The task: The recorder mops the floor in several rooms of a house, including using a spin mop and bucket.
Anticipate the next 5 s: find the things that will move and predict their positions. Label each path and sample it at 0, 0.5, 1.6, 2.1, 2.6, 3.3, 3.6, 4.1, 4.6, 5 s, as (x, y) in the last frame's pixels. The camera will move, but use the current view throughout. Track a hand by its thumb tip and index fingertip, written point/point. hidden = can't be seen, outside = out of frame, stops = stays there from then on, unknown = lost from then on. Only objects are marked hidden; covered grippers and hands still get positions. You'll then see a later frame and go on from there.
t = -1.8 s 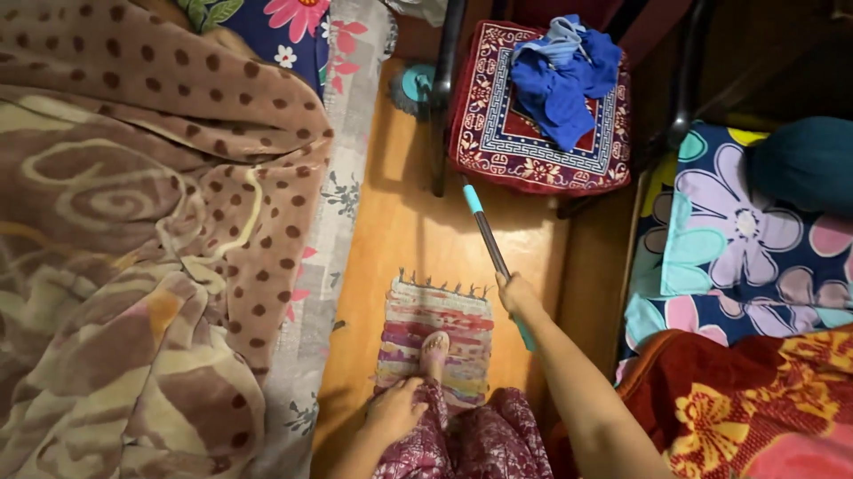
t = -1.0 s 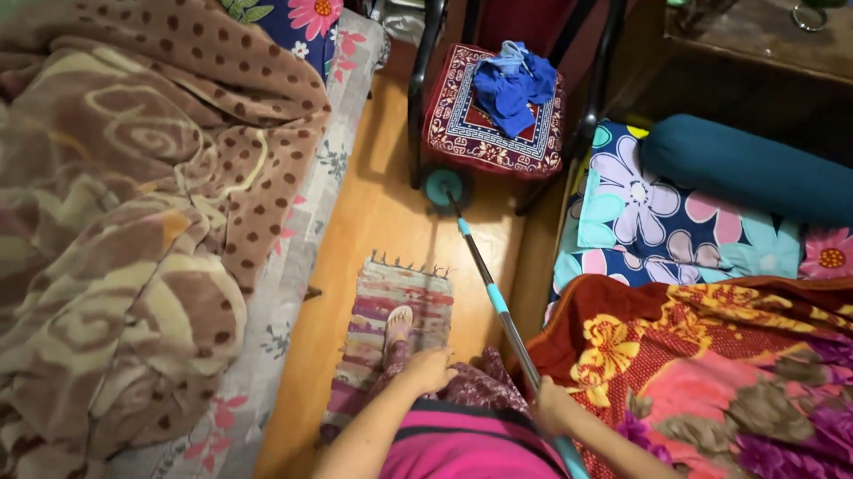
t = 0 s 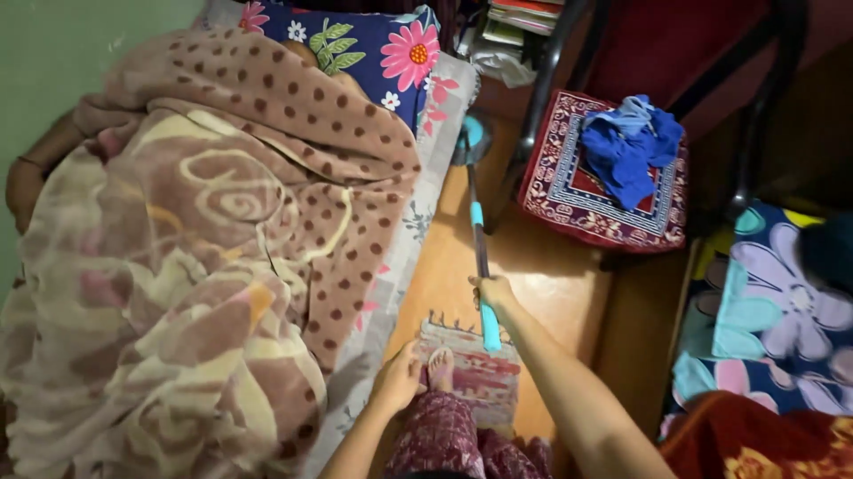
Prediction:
spin mop with turquoise and steel handle: (477, 224) (499, 304) (469, 200) (546, 342) (449, 252) (429, 267) (457, 273) (469, 323) (426, 314) (440, 299)
left hand: (416, 362)/(415, 340) (479, 382)/(481, 363) (466, 369)/(457, 350) (544, 378)/(537, 362) (508, 336)/(499, 316) (471, 341)/(460, 331) (504, 353)/(490, 341) (501, 352)/(490, 341) (451, 369)/(437, 369) (473, 404)/(456, 402)
right hand: (470, 278)/(474, 286) (539, 419)/(539, 397) (502, 269)/(514, 272) (662, 440)/(665, 428) (490, 297)/(501, 293) (443, 284)/(439, 271) (552, 342)/(549, 322) (585, 381)/(577, 363) (441, 320)/(439, 311) (532, 337)/(521, 309)

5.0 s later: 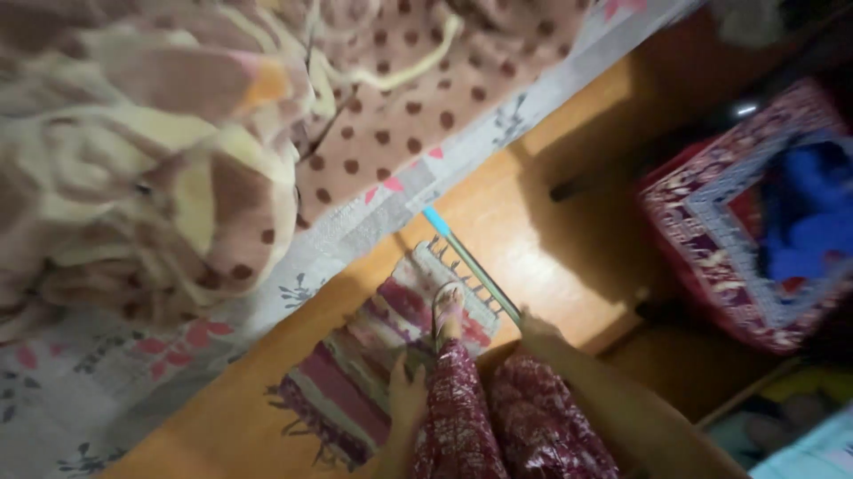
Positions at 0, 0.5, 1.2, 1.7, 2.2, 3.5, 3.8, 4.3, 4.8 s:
spin mop with turquoise and steel handle: (450, 239) (556, 390) outside outside (355, 332) (340, 425) (285, 354) (279, 341) (363, 425)
left hand: (418, 368)/(402, 353) outside/(643, 455) outside outside outside/(356, 434) (373, 472)/(356, 426) (304, 456)/(278, 434) outside/(280, 463) outside
right hand: (519, 339)/(526, 305) outside unknown

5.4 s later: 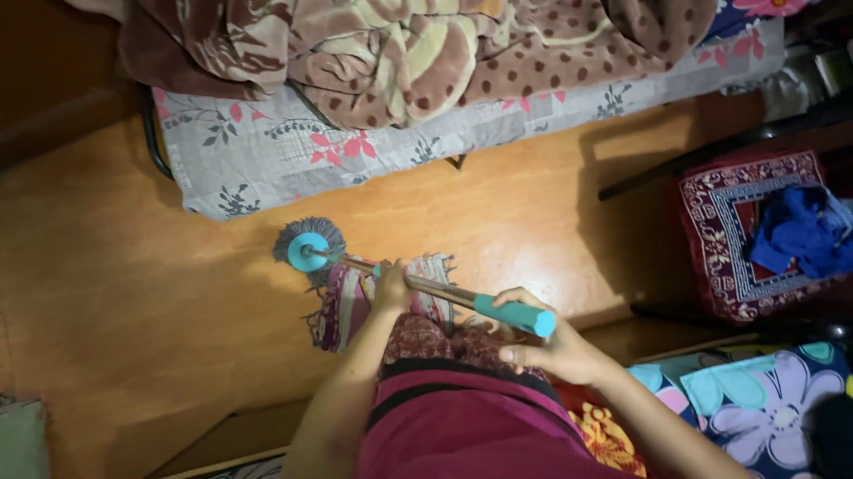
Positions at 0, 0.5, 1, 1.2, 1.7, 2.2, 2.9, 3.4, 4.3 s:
spin mop with turquoise and steel handle: (416, 282) (588, 308) (590, 323) (473, 323) (189, 314) (340, 395) (379, 345) (395, 173) (563, 111)
left hand: (413, 281)/(410, 269) (580, 290)/(583, 290) (571, 322)/(569, 320) (483, 304)/(476, 308) (235, 314)/(224, 310) (365, 389)/(383, 379) (377, 350)/(382, 350) (396, 207)/(396, 195) (540, 155)/(541, 154)
right hand: (507, 354)/(493, 317) (685, 469)/(695, 419) (642, 421)/(639, 424) (456, 432)/(469, 428) (149, 365)/(170, 376) outside (310, 402)/(294, 412) (343, 140)/(335, 158) (630, 41)/(638, 50)

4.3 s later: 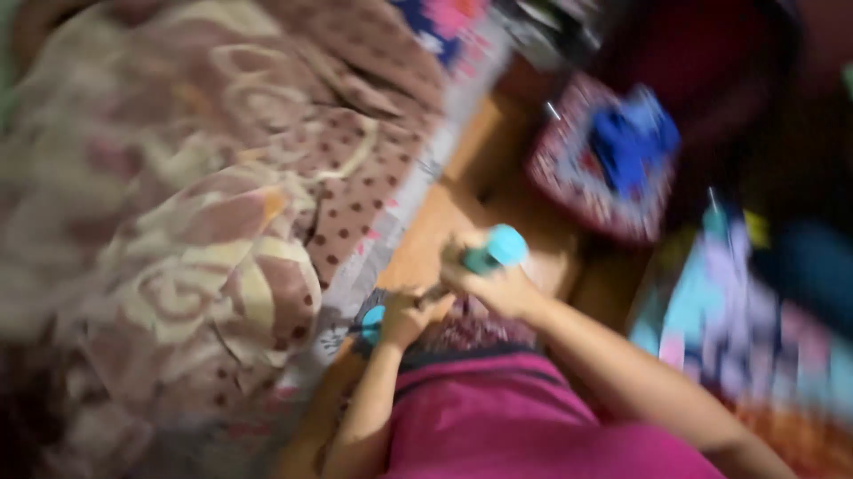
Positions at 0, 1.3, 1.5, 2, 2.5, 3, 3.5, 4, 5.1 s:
spin mop with turquoise and steel handle: (435, 293) outside outside outside outside outside outside outside outside
left hand: (440, 298)/(438, 291) outside outside (328, 475)/outside outside outside outside outside outside
right hand: (450, 276)/(461, 273) outside outside outside outside outside outside outside outside

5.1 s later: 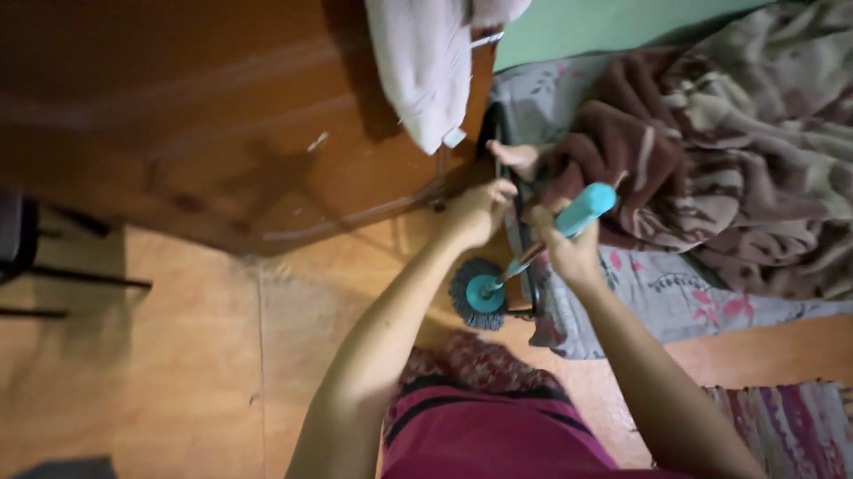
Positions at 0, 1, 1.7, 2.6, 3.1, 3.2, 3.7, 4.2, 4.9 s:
spin mop with turquoise and steel handle: (530, 254) (144, 365) outside outside outside outside outside outside outside
left hand: (514, 214)/(514, 201) (192, 336)/(172, 322) outside outside outside outside outside outside outside
right hand: (538, 219)/(546, 226) (39, 386)/(63, 366) outside outside outside outside outside outside outside

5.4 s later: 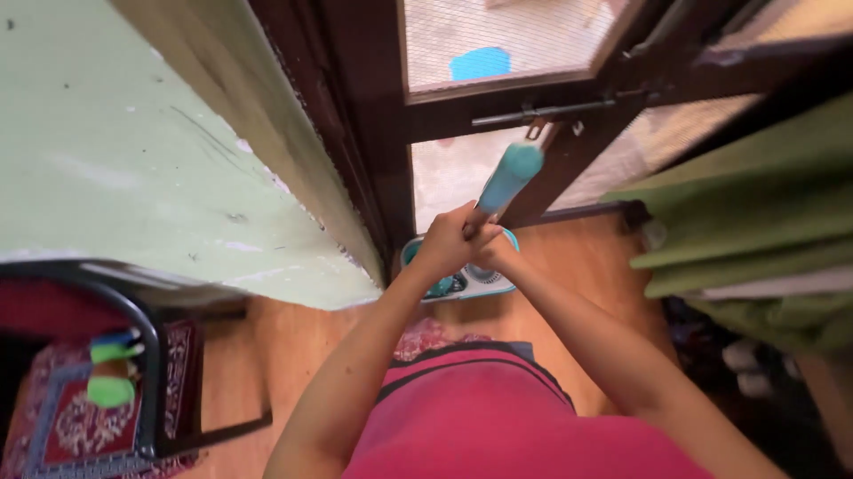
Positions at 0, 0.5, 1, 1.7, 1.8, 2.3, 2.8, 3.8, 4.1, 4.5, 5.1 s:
spin mop with turquoise and steel handle: (476, 222) (469, 231) (469, 279) (470, 273) (469, 271) (459, 270) (511, 188) (489, 194) (507, 168) (546, 126) (620, 113)
left hand: (499, 232)/(482, 224) (495, 211)/(483, 217) (499, 251)/(481, 260) (495, 254)/(480, 260) (492, 255)/(478, 261) (477, 259)/(470, 259) (445, 288)/(437, 273) (492, 348)/(472, 345) (475, 336)/(457, 330) (495, 233)/(472, 207) (550, 203)/(549, 193)
right hand: (457, 250)/(457, 237) (448, 249)/(443, 238) (453, 268)/(449, 265) (461, 281)/(458, 275) (458, 281)/(455, 274) (449, 286)/(450, 284) (506, 170)/(507, 193) (475, 196)/(472, 204) (492, 140)/(488, 158) (612, 60)/(580, 102) (761, 29)/(678, 71)

